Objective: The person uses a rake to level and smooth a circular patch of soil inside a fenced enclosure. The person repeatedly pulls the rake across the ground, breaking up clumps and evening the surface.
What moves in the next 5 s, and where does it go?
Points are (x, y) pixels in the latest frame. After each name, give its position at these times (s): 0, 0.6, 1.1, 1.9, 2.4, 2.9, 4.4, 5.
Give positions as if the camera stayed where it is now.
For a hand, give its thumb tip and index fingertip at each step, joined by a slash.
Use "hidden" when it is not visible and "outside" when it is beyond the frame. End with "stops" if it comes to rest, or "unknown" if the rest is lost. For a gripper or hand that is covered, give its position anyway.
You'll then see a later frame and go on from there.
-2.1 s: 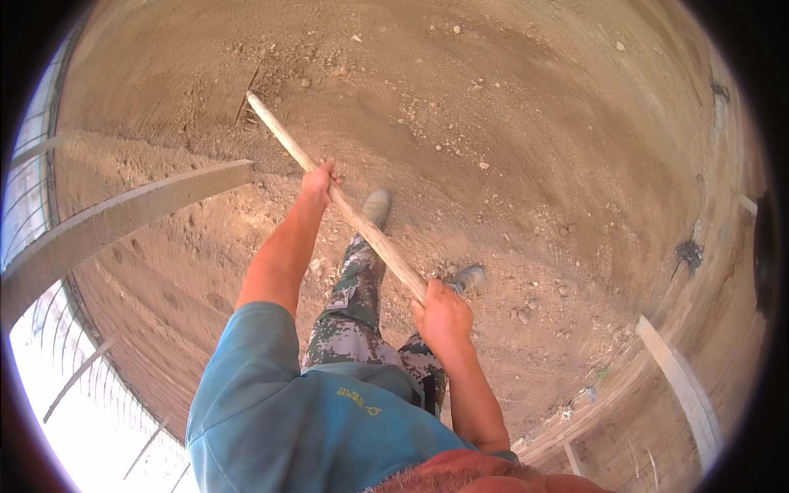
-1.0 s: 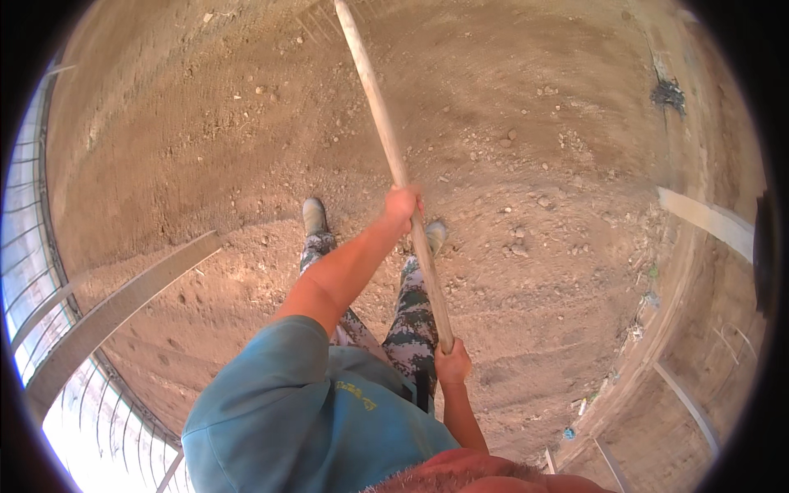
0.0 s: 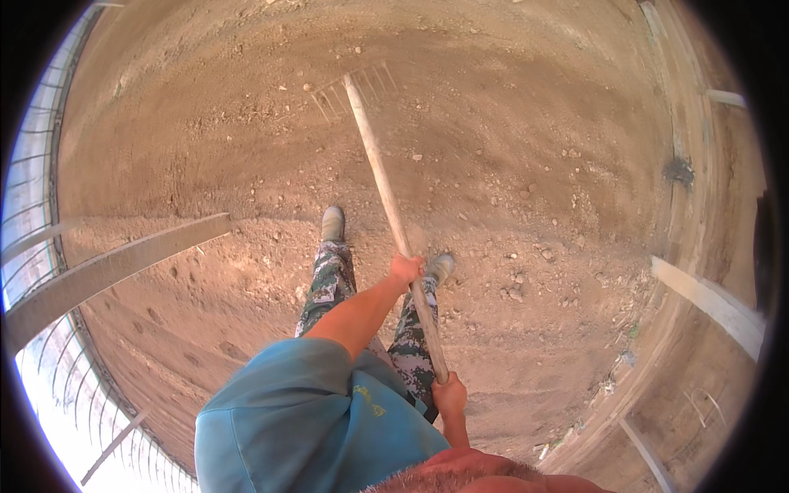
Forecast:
wooden-handled rake: (387, 201) (317, 171) (305, 195) (169, 138) (247, 205) (232, 190) (386, 353) (399, 428)
left hand: (421, 256)/(419, 262) (369, 221)/(361, 226) (344, 243)/(343, 250) (215, 144)/(216, 151) (307, 249)/(307, 255) (280, 238)/(291, 241) (364, 361)/(360, 355) (364, 424)/(363, 416)
right hand: (435, 377)/(442, 375) (405, 354)/(417, 350) (354, 374)/(369, 376) (221, 219)/(243, 211) (324, 365)/(343, 367) (327, 358)/(346, 355) (270, 425)/(275, 430) (278, 448)/(281, 450)

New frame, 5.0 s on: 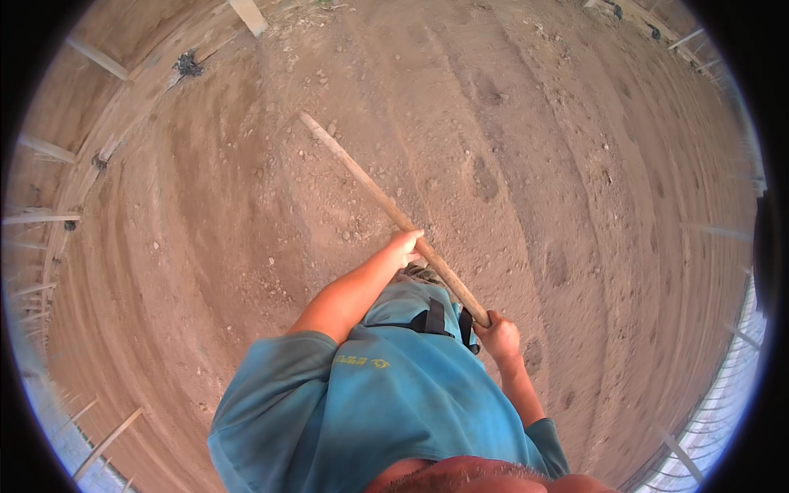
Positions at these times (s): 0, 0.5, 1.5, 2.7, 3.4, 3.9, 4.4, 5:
wooden-handled rake: (381, 198) (401, 178) (363, 157) (348, 153) (373, 166) (376, 160) (420, 147) (449, 150)
left hand: (418, 228)/(416, 232) (362, 222)/(360, 221) unknown
right hand: (472, 323)/(485, 317) (476, 270)/(488, 263) (418, 245)/(438, 237) (436, 243)/(450, 235) (432, 238)/(448, 230) (423, 233)/(442, 220) (462, 231)/(475, 224) (488, 229)/(498, 221)

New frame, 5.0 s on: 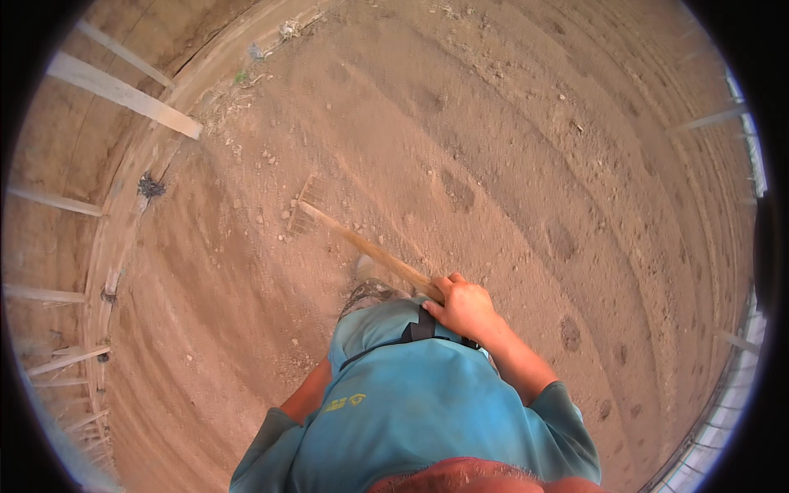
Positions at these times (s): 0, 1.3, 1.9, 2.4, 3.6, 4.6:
wooden-handled rake: (361, 243) (363, 258) (377, 272) (352, 236) (382, 252) (403, 149)
left hand: (359, 337)/(361, 342) (332, 227)/(328, 234) (345, 247)/(342, 253) (348, 253)/(346, 256) (354, 272)/(354, 271) (375, 162)/(384, 171)
right hand: (428, 306)/(439, 289) (428, 270)/(444, 272) (428, 286)/(444, 284) (435, 290)/(454, 285) (445, 298)/(456, 289) (476, 125)/(480, 117)

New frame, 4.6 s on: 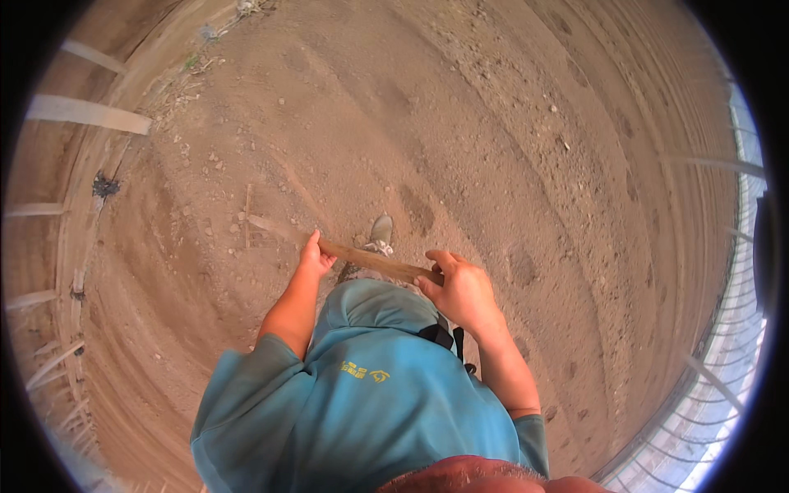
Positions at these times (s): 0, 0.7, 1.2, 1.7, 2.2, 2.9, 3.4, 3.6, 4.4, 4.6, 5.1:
wooden-handled rake: (335, 249) (360, 191) (384, 132) (367, 83) (281, 22) (284, 34) (313, 45) (327, 56) (395, 71) (373, 8) outside
left hand: (312, 229)/(322, 236) (367, 189)/(371, 196) (406, 142)/(407, 149) (404, 106)/(402, 111) (311, 41)/(298, 46) (303, 58)/(288, 63) (338, 66)/(330, 71) (351, 78)/(348, 81) (436, 104)/(432, 107) (397, 31)/(394, 34) outside/(360, 1)
right hand: (419, 283)/(431, 258) (525, 204)/(528, 193) (545, 215)/(547, 203) (507, 173)/(513, 172) (354, 65)/(359, 73) (323, 48)/(324, 57) (382, 65)/(386, 77) (413, 83)/(419, 96) (518, 176)/(522, 176) (465, 98)/(472, 96) (378, 13)/(387, 18)

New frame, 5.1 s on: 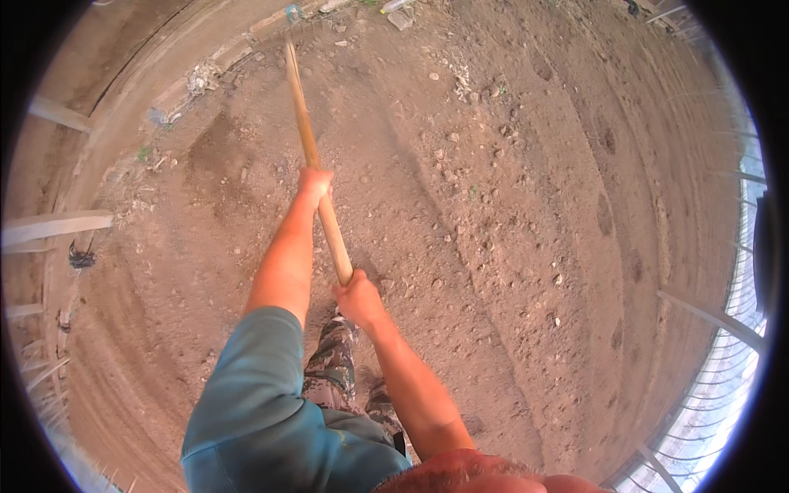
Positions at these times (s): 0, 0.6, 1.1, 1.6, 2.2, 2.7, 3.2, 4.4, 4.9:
wooden-handled rake: (308, 142) (328, 264) (281, 183) (283, 129) (330, 236) (295, 151) (340, 244) (325, 257) (320, 201)
left hand: (332, 177)/(327, 181) (375, 334)/(367, 334) (353, 262)/(352, 276) (327, 154)/(316, 161) (362, 270)/(358, 276) (335, 180)/(330, 195) (379, 286)/(374, 292) (355, 273)/(349, 277) (344, 220)/(340, 226)
right hand: (335, 290)/(353, 288) (398, 434)/(410, 429) (407, 379)/(419, 370) (399, 375)/(414, 372) (406, 426)/(417, 421) (389, 381)/(405, 377) (416, 443)/(426, 442) (414, 451)/(429, 432) (398, 383)/(409, 383)

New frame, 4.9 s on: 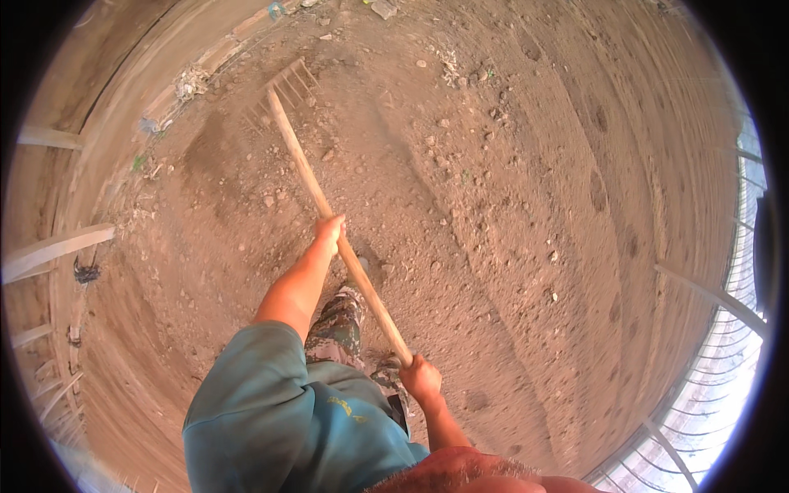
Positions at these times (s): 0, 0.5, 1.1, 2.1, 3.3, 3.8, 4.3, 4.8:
wooden-handled rake: (320, 201) (329, 193) (401, 346) (307, 317) (405, 420) (331, 392) (261, 364) (331, 411)
left hand: (343, 216)/(340, 222) (365, 232)/(354, 232) (415, 341)/(410, 347) (335, 324)/(327, 324) (435, 437)/(429, 438) (364, 398)/(360, 400) (282, 373)/(268, 364) (348, 404)/(333, 398)
right hand: (402, 365)/(413, 364) (387, 331)/(393, 326) (439, 452)/(445, 447) (362, 410)/(371, 402) outside (407, 473)/(415, 467) (308, 432)/(315, 425) (394, 486)/(401, 482)

